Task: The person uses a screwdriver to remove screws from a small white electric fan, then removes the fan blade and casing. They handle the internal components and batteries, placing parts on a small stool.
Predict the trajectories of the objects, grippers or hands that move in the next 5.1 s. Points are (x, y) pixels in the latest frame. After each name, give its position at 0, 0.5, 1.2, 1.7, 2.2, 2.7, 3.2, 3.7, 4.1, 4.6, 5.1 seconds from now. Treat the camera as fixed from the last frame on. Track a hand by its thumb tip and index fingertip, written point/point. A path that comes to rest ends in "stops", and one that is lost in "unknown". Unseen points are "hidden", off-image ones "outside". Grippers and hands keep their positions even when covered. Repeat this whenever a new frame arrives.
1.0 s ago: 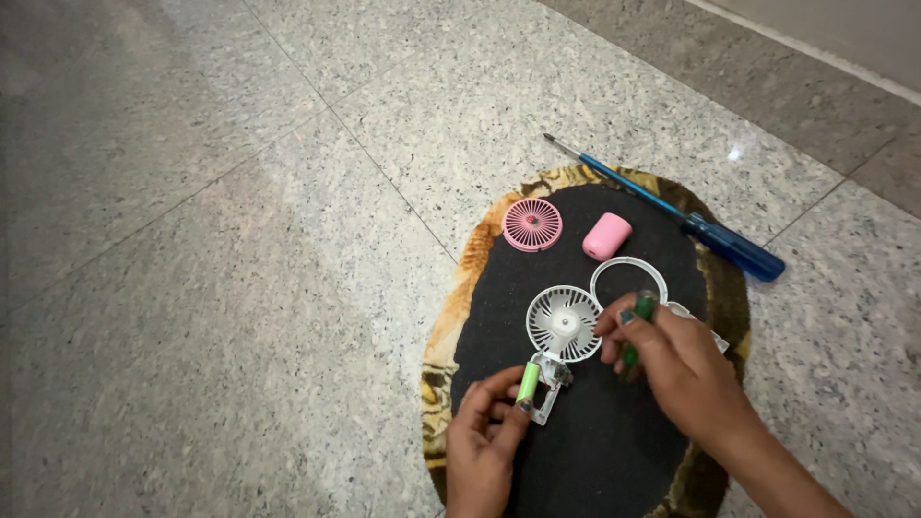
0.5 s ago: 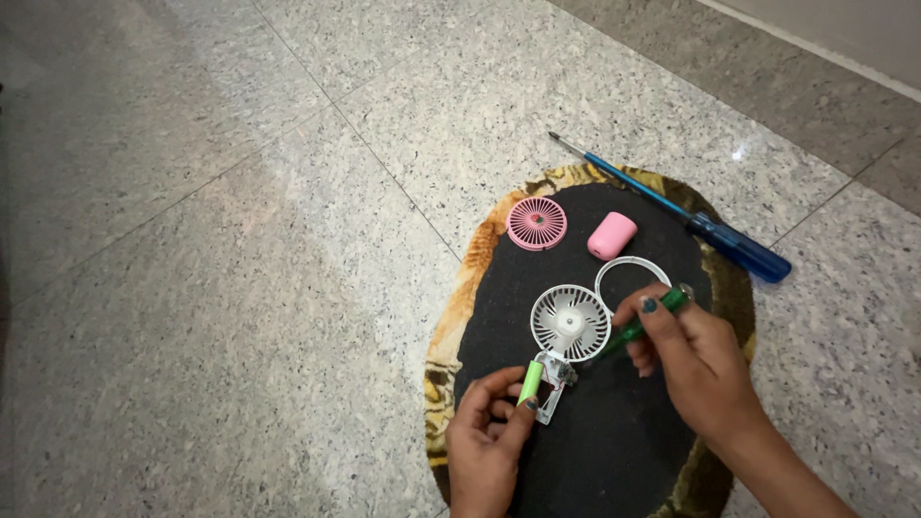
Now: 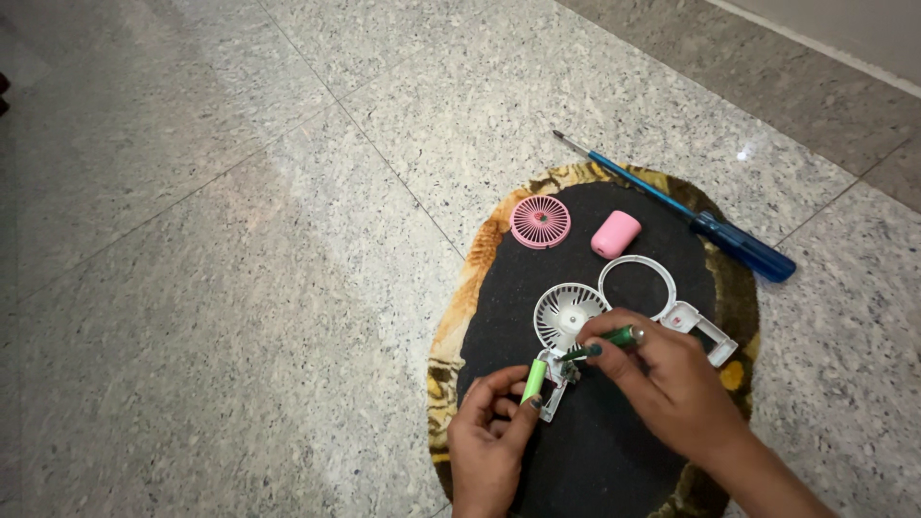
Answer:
small green screwdriver: (600, 344) (570, 376) (588, 353) (596, 352) (594, 358) (572, 372) (570, 372) (626, 331) stops
right hand: (597, 347)/(586, 343) (553, 387)/(560, 364) (580, 354)/(576, 348) (596, 343)/(584, 347) (590, 351)/(582, 349) (562, 376)/(562, 368) (560, 378)/(560, 371) (622, 323)/(615, 319) (619, 321)/(614, 318) stops

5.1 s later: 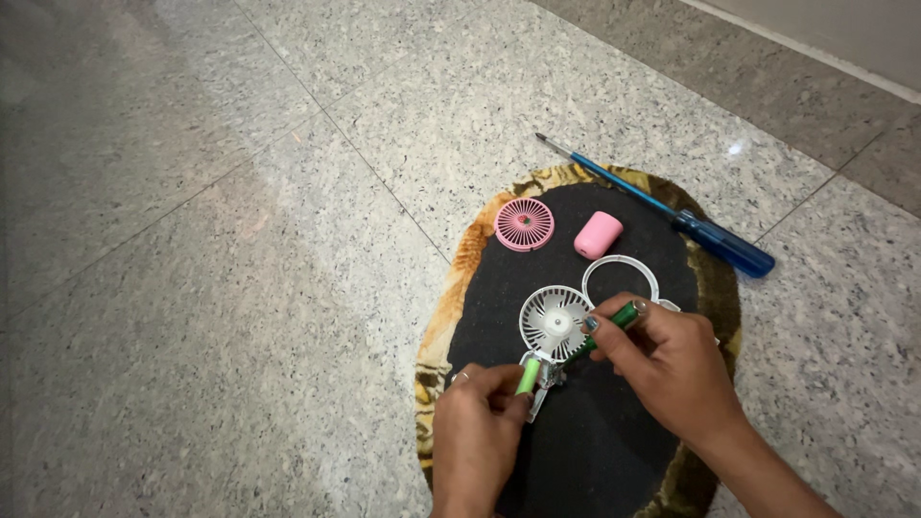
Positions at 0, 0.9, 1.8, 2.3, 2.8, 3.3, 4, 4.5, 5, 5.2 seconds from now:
small green screwdriver: (603, 332) (602, 332) (600, 334) (628, 308) (626, 369) (611, 368) (623, 335) (616, 344) stops
green cylindrical battery: (528, 377) (529, 378) (532, 375) (544, 392) (573, 381) stops
left hand: (525, 398)/(519, 366) (519, 397)/(509, 369) (525, 379)/(513, 380) (529, 390)/(511, 383) (560, 390)/(542, 384) (559, 376)/(549, 383) (549, 365)/(548, 385) (544, 364)/(546, 385) (542, 364)/(547, 383) (545, 374)/(545, 382)
right hand: (597, 325)/(593, 320) (595, 325)/(591, 320) (593, 327)/(589, 323) (614, 311)/(624, 335) (612, 386)/(610, 384) (590, 377)/(603, 380) (598, 348)/(603, 347) (589, 360)/(583, 349) (583, 374)/(581, 354) (584, 373)/(581, 348)

